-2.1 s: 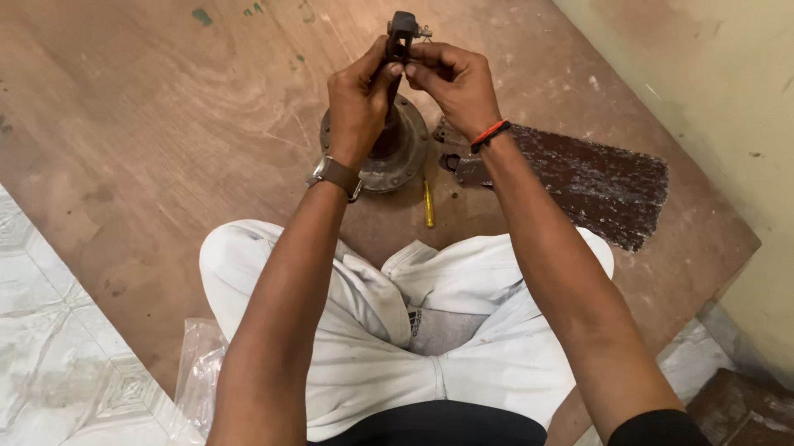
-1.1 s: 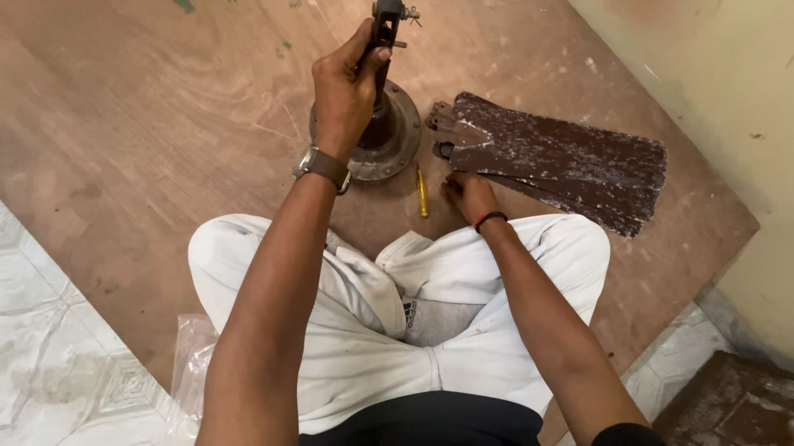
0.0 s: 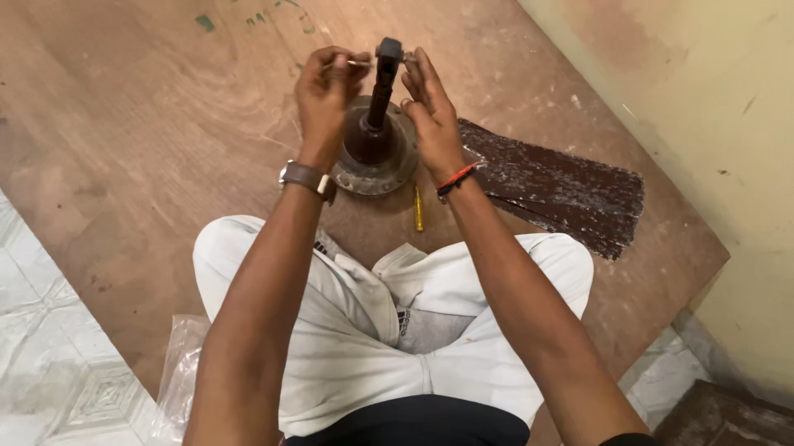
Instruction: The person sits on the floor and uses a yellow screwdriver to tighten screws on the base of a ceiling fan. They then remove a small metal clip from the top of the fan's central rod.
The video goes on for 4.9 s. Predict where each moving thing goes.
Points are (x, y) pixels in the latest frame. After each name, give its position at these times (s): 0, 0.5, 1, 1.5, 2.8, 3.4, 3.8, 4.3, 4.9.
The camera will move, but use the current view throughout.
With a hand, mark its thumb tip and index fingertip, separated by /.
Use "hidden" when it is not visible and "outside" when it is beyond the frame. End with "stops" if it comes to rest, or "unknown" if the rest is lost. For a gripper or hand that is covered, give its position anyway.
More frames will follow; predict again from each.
metal shackle clamp: (388, 58) (388, 58) (388, 58) (400, 64) (460, 201) (456, 224) (457, 225) hidden hidden
metal bolt: (359, 63) (414, 141) (465, 208) (463, 213) hidden hidden hidden hidden (468, 212)
brown cone-shaped fan canopy: (371, 136) (371, 136) (371, 136) (371, 136) (371, 136) (371, 136) (386, 139) stops
left hand: (343, 55)/(350, 53) (402, 140)/(406, 136) (385, 129)/(381, 126) (402, 88)/(380, 45) (449, 208)/(448, 197) (400, 164)/(395, 161) (383, 145)/(366, 124) (375, 136)/(369, 132) (369, 136)/(360, 132)
right hand: (410, 106)/(422, 51) (426, 149)/(422, 136) (463, 212)/(463, 204) (470, 212)/(471, 205) (475, 192)/(461, 186) (458, 211)/(457, 208) (455, 215)/(456, 210) (439, 221)/(445, 212) (423, 230)/(429, 222)

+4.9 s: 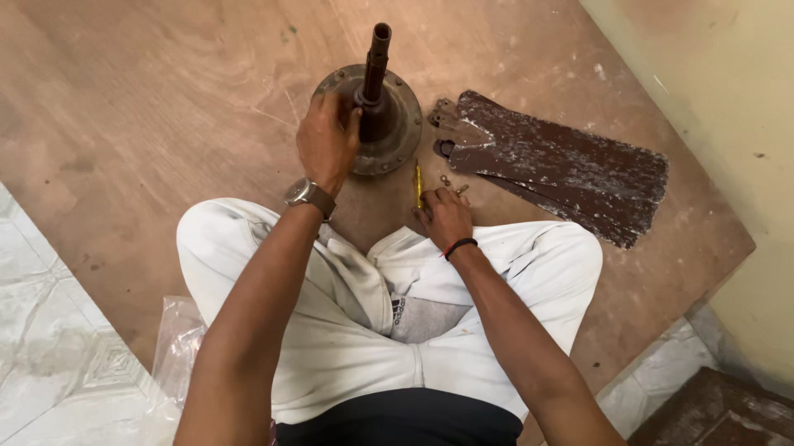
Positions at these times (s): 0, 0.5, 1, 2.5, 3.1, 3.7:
brown cone-shaped fan canopy: (371, 115) (376, 117) (383, 108) (465, 43) (466, 186) (496, 191)
dark brown rod sleeve: (375, 76) (375, 76) (383, 77) (369, 98) stops
left hand: (357, 110)/(346, 105) (373, 95)/(355, 71) (389, 73)/(377, 43) (373, 126)/(361, 106) (458, 192)/(449, 175) (431, 193)/(424, 187)
right hand: (417, 210)/(424, 201) (404, 182)/(421, 166) (364, 110)/(385, 72) (466, 48)/outside (450, 198)/(484, 165) (483, 194)/(525, 175)

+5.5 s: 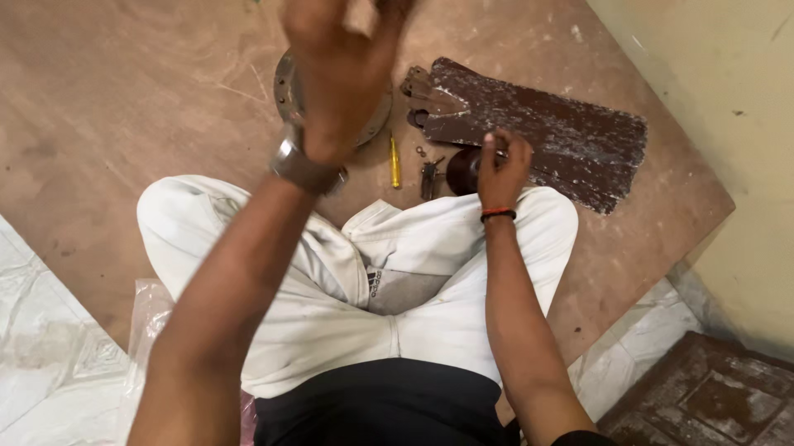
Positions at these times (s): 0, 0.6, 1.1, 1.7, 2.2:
dark brown rod sleeve: hidden (379, 159) (509, 156) (579, 164) (585, 104)
stack of brown fan blades: (536, 128) (536, 128) (536, 128) (539, 113) (541, 56)
left hand: outside (379, 174)/(373, 160) (413, 154)/(407, 137) (431, 142)/(434, 72) (427, 127)/(417, 59)
right hand: (490, 138)/(498, 133) (465, 181)/(488, 152) (489, 153)/(519, 138) (561, 156)/(591, 162) (572, 94)/(591, 94)

